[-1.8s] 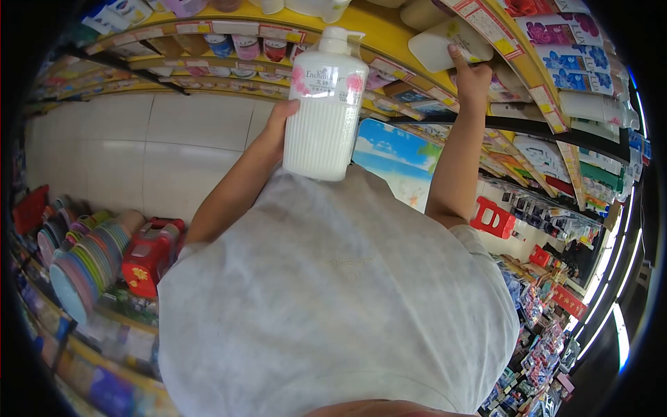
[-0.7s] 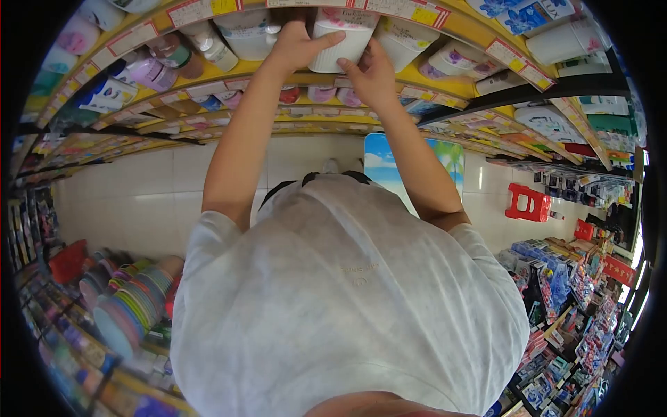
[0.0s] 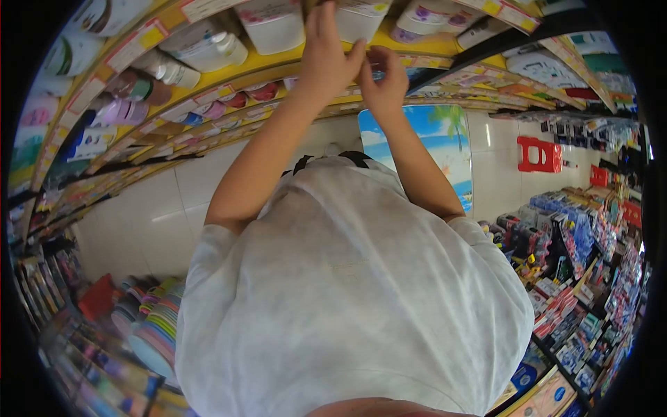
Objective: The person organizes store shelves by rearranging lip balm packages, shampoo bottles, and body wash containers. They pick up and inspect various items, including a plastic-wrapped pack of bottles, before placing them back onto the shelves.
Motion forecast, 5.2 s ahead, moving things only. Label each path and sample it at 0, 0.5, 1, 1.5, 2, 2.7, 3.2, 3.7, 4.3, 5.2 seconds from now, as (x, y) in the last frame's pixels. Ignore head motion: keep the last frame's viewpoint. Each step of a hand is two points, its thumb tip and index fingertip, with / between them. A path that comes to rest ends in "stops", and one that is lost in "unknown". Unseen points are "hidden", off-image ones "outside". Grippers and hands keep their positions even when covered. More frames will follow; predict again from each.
white pump bottle with yellow flowers: (361, 17) (380, 7) (370, 5) (354, 17) (351, 10) (349, 6) (359, 3) outside (328, 3) (350, 8)
plastic-wrapped pack of bottles with purple flowers: (431, 20) (431, 20) (435, 24) (458, 33) (463, 66) (482, 97) (481, 94) (460, 36) (430, 27) (393, 19)
left hand: (362, 42)/(332, 2) (393, 22)/outside (391, 28)/(364, 13) (372, 38)/(344, 8) (367, 33)/(334, 5) (358, 29)/(339, 8) (365, 24)/(355, 12) (327, 15)/(312, 7) (343, 22)/(322, 11) (364, 19)/outside
right hand: (361, 62)/(371, 49) (437, 39)/(465, 35) (419, 11)/(450, 13) (433, 24)/(470, 14) (412, 62)/(472, 56) (440, 98)/(491, 95) (443, 95)/(490, 93) (439, 27)/(480, 31) outside (408, 36)/(454, 20)

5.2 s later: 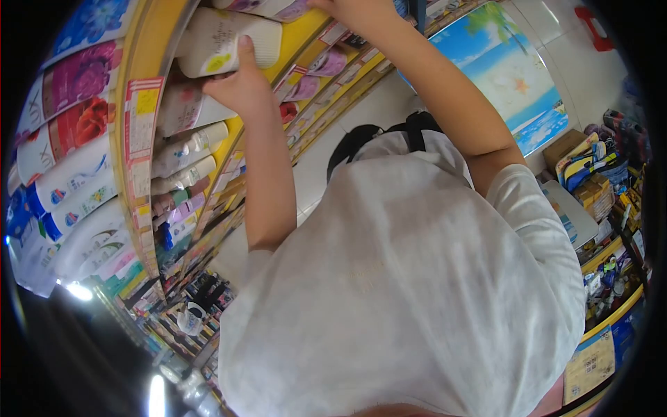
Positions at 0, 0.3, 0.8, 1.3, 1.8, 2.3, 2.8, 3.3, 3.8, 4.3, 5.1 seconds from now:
white pump bottle with yellow flowers: (229, 44) (259, 114) (321, 190) (333, 212) (334, 207) (334, 198) (305, 206) (209, 110) (215, 77) (219, 70) (224, 66)
plastic-wrapped pack of bottles with purple flowers: (273, 7) (270, 8) outside stops
cream-white pump bottle: hidden (216, 34) (216, 34) (217, 47) (207, 58) (200, 81) (191, 86) hidden hidden hidden hidden
left hand: (249, 39)/(212, 52) (287, 108)/(237, 106) (326, 202)/(306, 183) (334, 219)/(326, 198) (339, 214)/(328, 192) (341, 206)/(329, 184) (319, 207)/(302, 187) (229, 115)/(203, 100) (267, 117)/(255, 102) (208, 186)/(189, 195) (207, 163)/(188, 181)
right hand: outside outside (285, 81)/(282, 61) (154, 79)/(138, 56) (204, 88)/(178, 62) (194, 77)/(169, 58) (241, 105)/(230, 86) (242, 114)/(235, 68) (226, 78)/(222, 45) (252, 69)/(240, 36) (255, 60)/(248, 28)

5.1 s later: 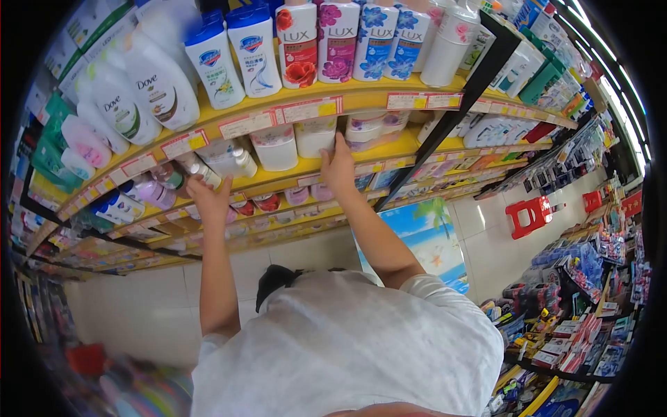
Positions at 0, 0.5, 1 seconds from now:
left hand: (229, 177)/(201, 174) (224, 179)/(202, 177) (252, 213)/(243, 209)
right hand: (324, 150)/(339, 132) (324, 150)/(340, 133) (412, 127)/(424, 114)

